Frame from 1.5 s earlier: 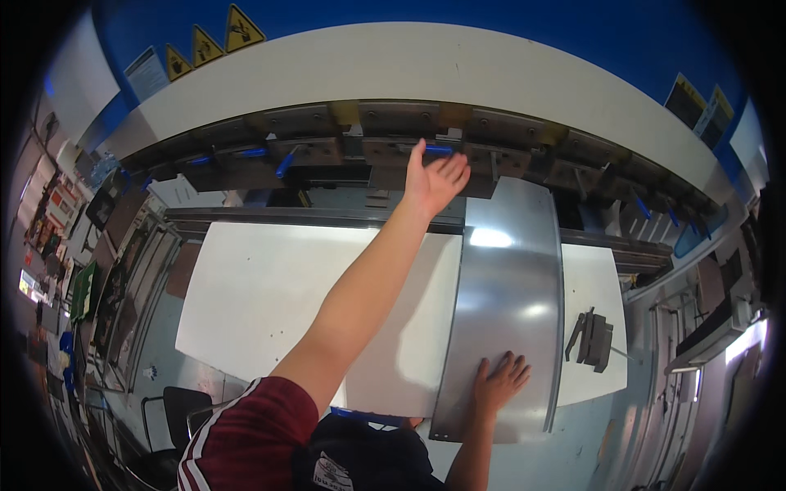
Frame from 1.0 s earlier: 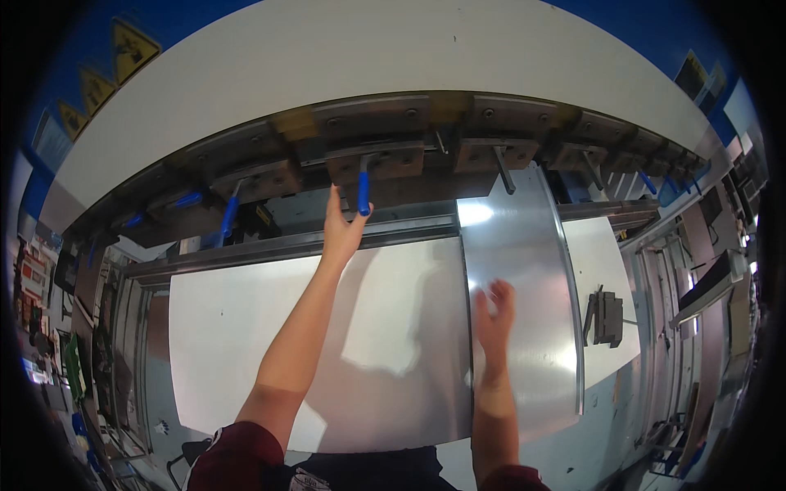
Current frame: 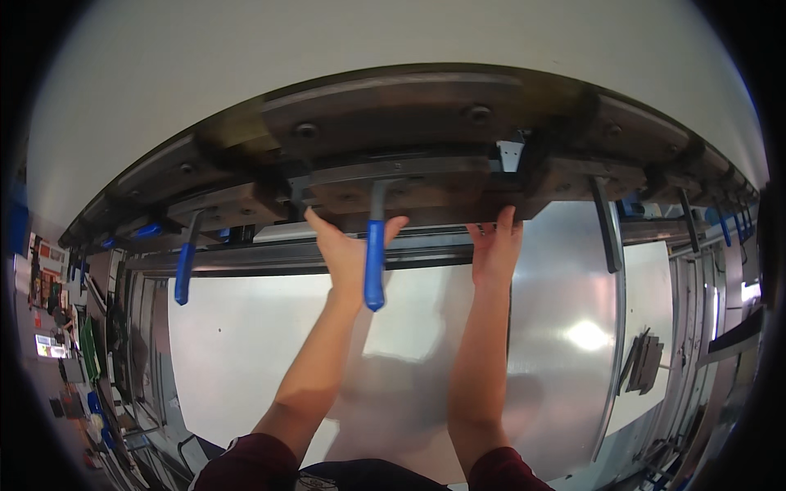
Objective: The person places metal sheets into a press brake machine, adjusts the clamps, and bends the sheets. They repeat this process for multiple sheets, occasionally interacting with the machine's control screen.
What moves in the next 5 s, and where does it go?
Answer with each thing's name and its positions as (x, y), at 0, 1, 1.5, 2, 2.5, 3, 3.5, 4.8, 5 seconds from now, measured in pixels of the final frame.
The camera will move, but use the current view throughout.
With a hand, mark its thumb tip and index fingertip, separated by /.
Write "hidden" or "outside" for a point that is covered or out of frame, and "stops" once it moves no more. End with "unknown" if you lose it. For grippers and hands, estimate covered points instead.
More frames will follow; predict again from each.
flanged steel sheet: (562, 331) (562, 331) (562, 331) (562, 331) (562, 331) (562, 331) (562, 331) (556, 309) (546, 328)
blue-handled clamp lever: (375, 258) (375, 258) (375, 258) (375, 258) (375, 258) (438, 215) (494, 177) (497, 194) (497, 194)
wide dark punch segment: (424, 215) (475, 205) (468, 208) stops
left hand: (405, 219)/(326, 200) (635, 271)/(650, 238) (661, 252)/(682, 224) (373, 214)/(333, 185) (318, 250)/(292, 214) (565, 227)/(575, 173) (491, 235)/(494, 214) (424, 427)/(418, 416) (475, 416)/(467, 404)
right hand: (508, 206)/(506, 196) (454, 205)/(469, 191) (452, 202)/(467, 185) (371, 209)/(383, 203) (373, 209)/(388, 198) (376, 210)/(382, 210) (400, 220)/(399, 206) (601, 398)/(611, 398) (587, 411)/(596, 407)

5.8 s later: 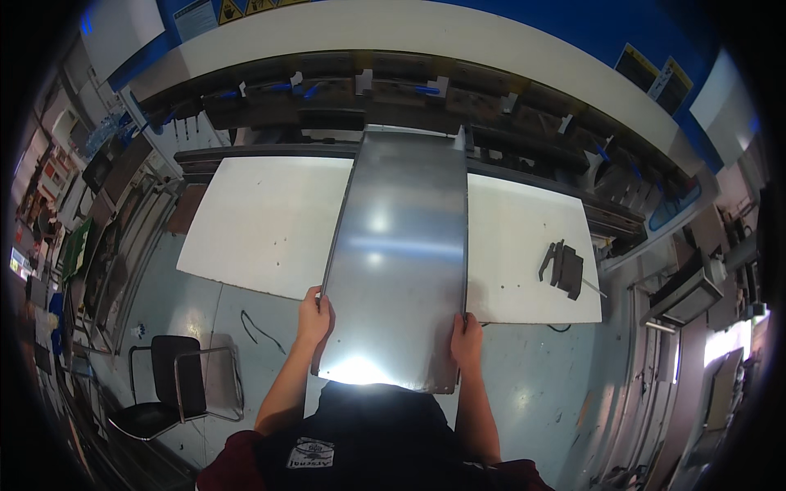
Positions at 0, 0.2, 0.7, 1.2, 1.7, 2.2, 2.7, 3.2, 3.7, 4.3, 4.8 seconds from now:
flanged steel sheet: (399, 249) (397, 251) (393, 250) (396, 244) (399, 238) (400, 232) (402, 229) (400, 231) (400, 233) (458, 149) (458, 149)
narrow dark punch segment: (558, 263) (558, 263) (558, 263) (558, 263) (558, 263) (555, 264) (527, 189) (485, 134) (466, 131) hidden hidden
left hand: (324, 297)/(322, 290) (320, 294)/(319, 286) (311, 287)/(309, 277) (315, 278)/(314, 270) (324, 263)/(321, 254) (349, 264)/(342, 260) (350, 271)/(342, 264) (349, 274)/(342, 267) (348, 278)/(341, 270) (497, 112)/(494, 96) (525, 110)/(523, 83)
right hand: (459, 315)/(460, 319) (456, 315)/(459, 318) (449, 311)/(450, 314) (450, 300)/(451, 302) (515, 273)/(522, 273) (549, 286)/(563, 278) (530, 198)/(526, 198) (480, 135)/(484, 130) (453, 135)/(456, 131) (452, 128)/(455, 124) (453, 146)/(461, 142)

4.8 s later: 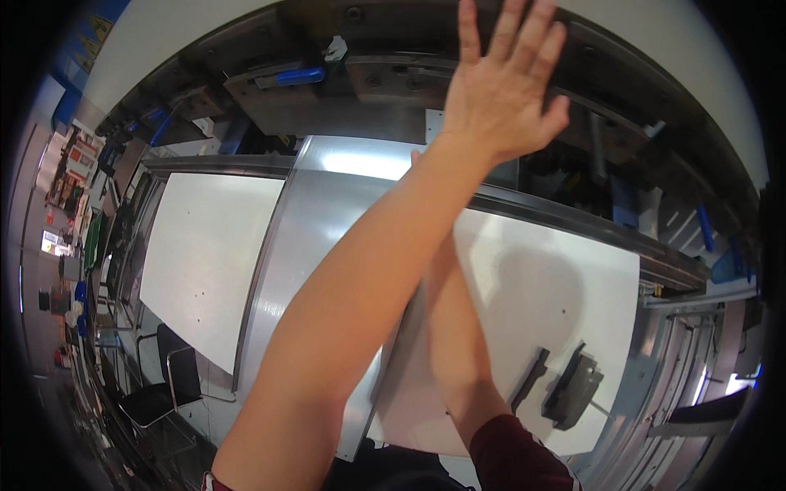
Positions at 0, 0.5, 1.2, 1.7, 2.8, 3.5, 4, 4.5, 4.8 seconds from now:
flanged steel sheet: (313, 252) (332, 326) (322, 285) stops
left hand: (559, 98)/(554, 28) (280, 451)/(284, 442) (371, 467)/(372, 466) (448, 476)/(444, 474) outside outside/(473, 489) outside outside outside
right hand: (412, 162)/(436, 147) (424, 273)/(428, 264) (626, 466)/(632, 460) (655, 426)/(675, 417) (658, 438)/(674, 423) (717, 415)/(722, 413) (708, 413)/(714, 405) (682, 432)/(701, 420) (684, 429)/(703, 419)

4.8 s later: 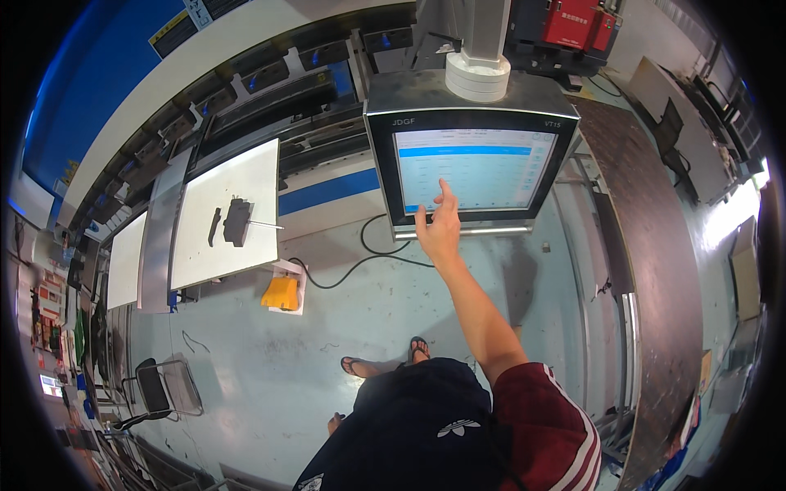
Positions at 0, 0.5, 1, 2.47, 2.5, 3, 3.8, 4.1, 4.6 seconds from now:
left hand: (333, 406)/(340, 412) (330, 404)/(338, 409) (334, 404)/(343, 409) (332, 408)/(336, 412) (329, 409)/(335, 412) (317, 417)/(327, 420) (307, 464)/(318, 460) (290, 452)/(300, 450) (258, 439)/(268, 438)
right hand: (422, 207)/(442, 179) (425, 211)/(448, 185) (426, 212)/(449, 186) (497, 222)/(523, 214) (496, 225)/(521, 216) (391, 310)/(397, 303) (225, 334)/(227, 328) (195, 278)/(205, 285) (199, 276)/(207, 277)

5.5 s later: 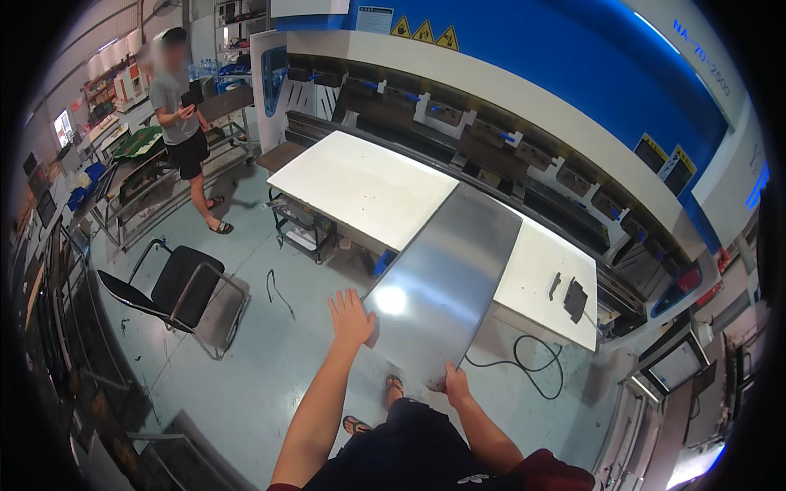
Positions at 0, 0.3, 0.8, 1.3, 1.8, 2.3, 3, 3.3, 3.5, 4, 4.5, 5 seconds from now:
flanged steel sheet: (448, 276) (438, 282) (374, 250) (388, 218) (385, 221) (382, 205) (377, 198) (366, 209) (370, 210) (360, 233) (439, 251) (453, 248)
metal back gauge finger: hidden hidden hidden (517, 198) (506, 198) (499, 182) stops
left hand: (367, 308)/(352, 295) (360, 320)/(348, 327) (343, 341)/(343, 355) (371, 289)/(360, 294) (366, 231)/(345, 221) (372, 230)/(351, 220) (374, 231)/(351, 222) (383, 223)/(367, 217) (369, 241)/(358, 235) (308, 286)/(310, 294) (358, 284)/(359, 271) (378, 276)/(380, 263)
right hand: (445, 362)/(439, 365) (447, 373)/(443, 380) (447, 308)/(450, 307) (507, 214)/(521, 211) (502, 202)/(513, 205) (446, 175)/(451, 166) (447, 195)/(453, 191) (441, 233)/(444, 225) (447, 234)/(450, 230) (414, 295)/(421, 294) (452, 338)/(461, 330) (470, 328)/(478, 322)

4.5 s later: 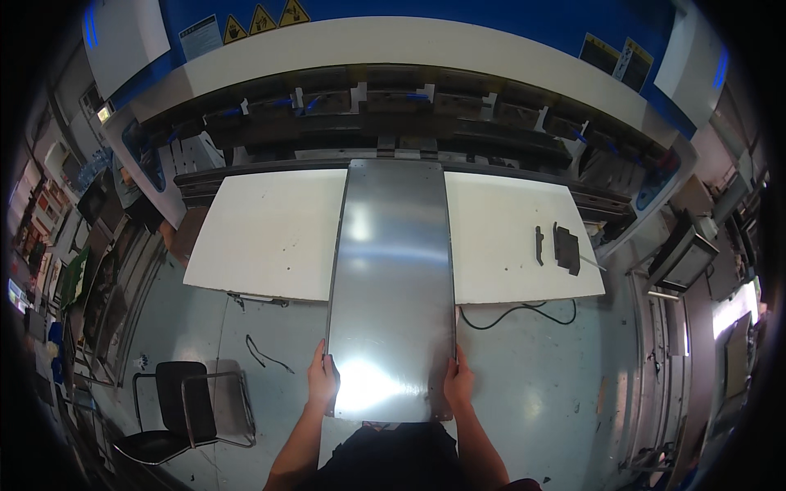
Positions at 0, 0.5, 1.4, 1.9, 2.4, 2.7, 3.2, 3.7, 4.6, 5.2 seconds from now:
flanged steel sheet: (393, 282) (406, 273) (407, 286) (409, 269) (410, 262) (407, 261) (407, 264) stops
left hand: (326, 356)/(320, 339) (342, 336)/(337, 319) (344, 283)/(341, 267) (352, 281)/(347, 267) (354, 280)/(350, 264) (351, 278)/(348, 264) stops
right hand: (452, 360)/(458, 346) (466, 341)/(471, 328) (465, 283)/(478, 264) (467, 284)/(477, 265) (469, 272)/(475, 259) (465, 271)/(471, 259) (464, 271)/(468, 260) (461, 269)/(465, 259) stops

